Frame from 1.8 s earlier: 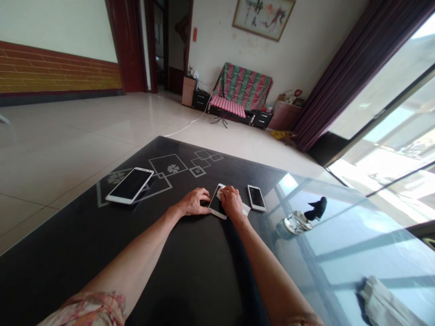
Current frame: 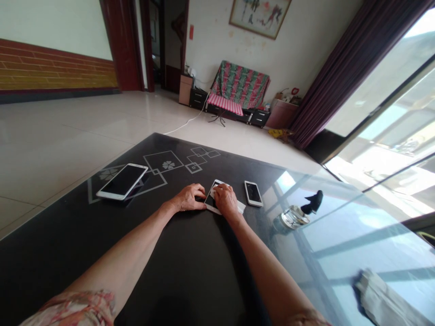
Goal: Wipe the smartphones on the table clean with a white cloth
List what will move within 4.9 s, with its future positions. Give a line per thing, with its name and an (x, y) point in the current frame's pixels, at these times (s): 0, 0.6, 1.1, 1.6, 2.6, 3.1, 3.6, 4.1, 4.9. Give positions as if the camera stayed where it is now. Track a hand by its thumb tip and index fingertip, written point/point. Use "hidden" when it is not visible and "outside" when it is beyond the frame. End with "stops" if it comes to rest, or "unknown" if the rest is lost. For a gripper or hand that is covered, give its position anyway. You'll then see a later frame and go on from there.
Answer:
white wiping cloth: (230, 201) (230, 191) (230, 207) (232, 191) (234, 200) (234, 194) (232, 211) (233, 204) (234, 205)
right hand: (216, 192)/(212, 191) (219, 182)/(215, 182) (216, 196)/(211, 194) (221, 181)/(218, 182) (224, 189)/(221, 189) (226, 185)/(222, 186) (223, 202)/(218, 200) (224, 194)/(220, 193) (225, 196)/(220, 196)

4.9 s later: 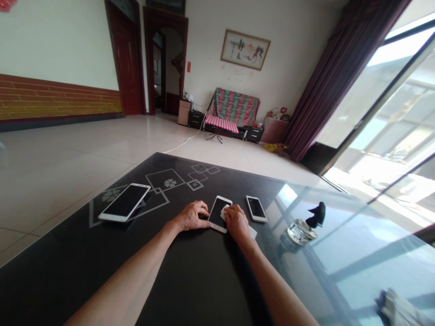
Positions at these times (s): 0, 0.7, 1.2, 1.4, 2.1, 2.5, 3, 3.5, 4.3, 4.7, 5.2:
white wiping cloth: (238, 222) (236, 234) (241, 237) (237, 234) (235, 234) (228, 230) (228, 227) (234, 222) (230, 221) (233, 220) (229, 209)
left hand: (209, 227)/(210, 219) (209, 226)/(210, 219) (206, 225)/(210, 219) (206, 225)/(210, 220) (201, 216)/(208, 218) (198, 211)/(207, 215) (198, 212)/(206, 216) (203, 217)/(208, 218) (207, 226)/(209, 219) stops
right hand: (228, 213)/(223, 213) (224, 225)/(217, 223) (228, 230)/(221, 226) (224, 225)/(217, 221) (221, 226)/(215, 222) (213, 224)/(207, 220) (213, 224)/(208, 219) (223, 217)/(219, 211) (220, 220)/(215, 212) (226, 217)/(222, 210) (221, 205)/(218, 202)

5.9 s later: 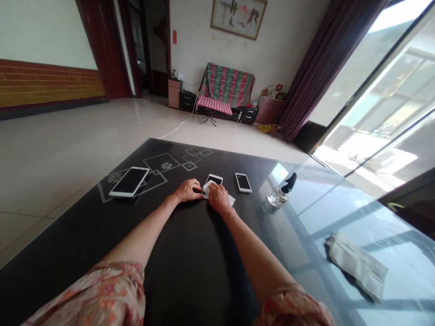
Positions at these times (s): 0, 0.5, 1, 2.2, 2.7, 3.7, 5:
right hand: (211, 192)/(207, 191) (213, 196)/(209, 192) (216, 190)/(212, 186) (220, 189)/(216, 185) (218, 197)/(214, 192) (211, 195)/(205, 192) (209, 188)/(206, 188)

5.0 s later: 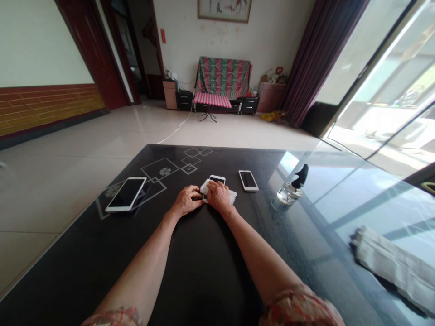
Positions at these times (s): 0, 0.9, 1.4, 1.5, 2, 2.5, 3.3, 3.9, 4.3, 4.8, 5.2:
white wiping cloth: (218, 192) (223, 184) (226, 191) (227, 194) (226, 204) (220, 203) (228, 201) (218, 195) (227, 196) (217, 190) (227, 188)
left hand: (203, 202)/(203, 200) (203, 202)/(202, 199) (204, 202)/(203, 199) (204, 202)/(203, 199) (204, 202)/(203, 200) (194, 199)/(201, 197) (200, 201)/(202, 197) (202, 201)/(203, 198) stops
right hand: (210, 191)/(207, 191) (216, 181)/(213, 179) (220, 188)/(216, 189) (220, 191)/(216, 192) (219, 202)/(212, 198) (212, 203)/(206, 197) (220, 199)/(217, 195) (210, 194)/(207, 194) (221, 191)/(216, 191) (210, 188)/(207, 189) (222, 184)/(218, 184)

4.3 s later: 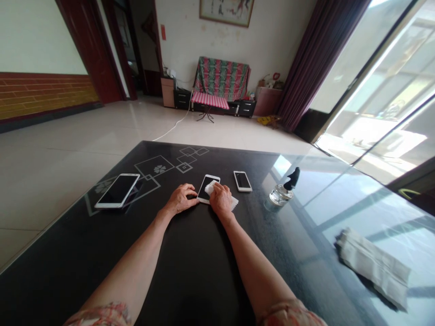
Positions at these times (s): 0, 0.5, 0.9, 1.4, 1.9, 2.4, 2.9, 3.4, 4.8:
white wiping cloth: (221, 196) (212, 189) (222, 188) (211, 183) (220, 183) (218, 181) (217, 181) (216, 183) (215, 194)
right hand: (216, 191)/(211, 190) (205, 187)/(202, 188) (217, 184)/(212, 184) (205, 182)/(202, 183) (215, 179)/(211, 179) (213, 178)/(206, 178) (211, 179)/(205, 178) (209, 183)/(203, 183) (203, 188)/(203, 190)

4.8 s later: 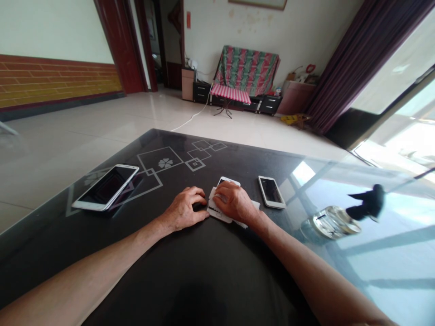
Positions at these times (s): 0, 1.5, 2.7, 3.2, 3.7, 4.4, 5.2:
white wiping cloth: (233, 206) (243, 199) (243, 193) (229, 211) (242, 191) (235, 190) (233, 219)
left hand: (207, 213)/(207, 207) (205, 212)/(208, 205) (205, 213)/(208, 208) (205, 212)/(207, 207) (206, 212)/(205, 208) (206, 212)/(206, 208) (197, 208)/(205, 205)
right hand: (218, 196)/(217, 199) (235, 185)/(236, 189) (233, 189)/(229, 189) (222, 202)/(216, 203) (232, 183)/(227, 183) (226, 191)/(214, 186) (221, 212)/(211, 211)

